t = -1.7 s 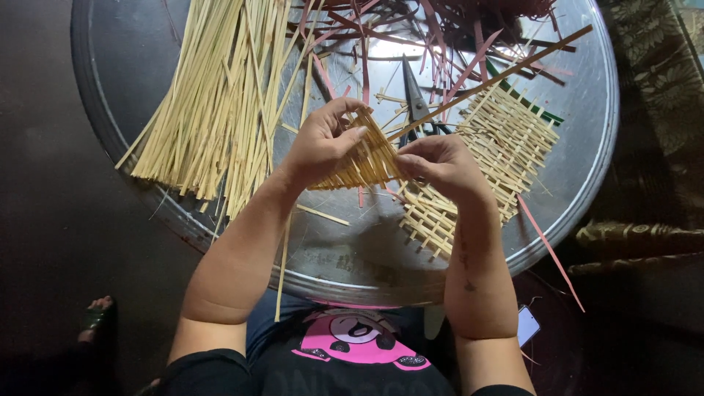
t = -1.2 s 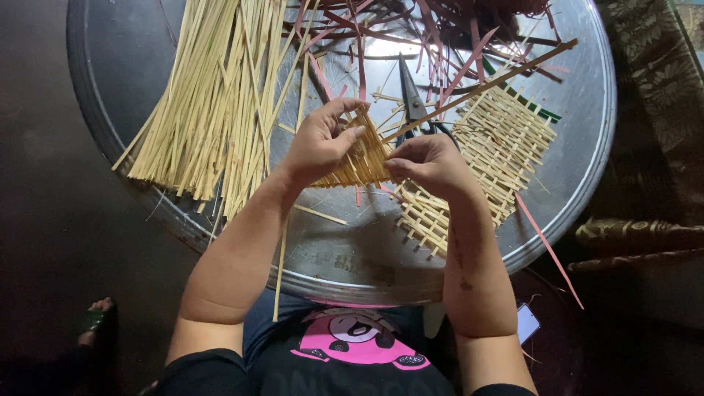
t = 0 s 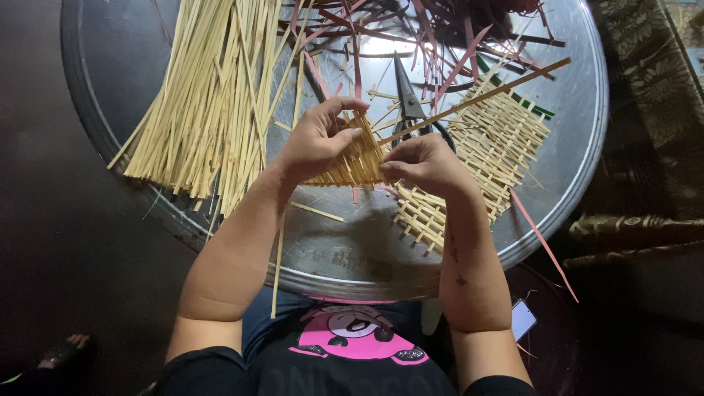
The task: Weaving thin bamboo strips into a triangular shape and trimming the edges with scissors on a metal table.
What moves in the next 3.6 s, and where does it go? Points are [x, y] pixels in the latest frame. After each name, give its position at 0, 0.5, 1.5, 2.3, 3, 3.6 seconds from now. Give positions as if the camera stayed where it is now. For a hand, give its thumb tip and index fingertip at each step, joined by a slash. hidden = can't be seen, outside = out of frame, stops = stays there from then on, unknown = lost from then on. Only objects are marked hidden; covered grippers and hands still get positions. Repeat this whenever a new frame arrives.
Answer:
triangular woven bamboo piece with long stem: [350, 157] [354, 158] [335, 168] [419, 32] [394, 74] [403, 76]
left hand: [359, 136]/[368, 111] [358, 139]/[364, 109] [348, 151]/[356, 122] [364, 129]/[365, 106] [369, 115]/[367, 110] [372, 122]/[375, 118]
right hand: [382, 170]/[379, 167] [389, 161]/[386, 150] [378, 152]/[377, 135] [414, 113]/[413, 116] [382, 128]/[376, 128] [391, 118]/[389, 136]

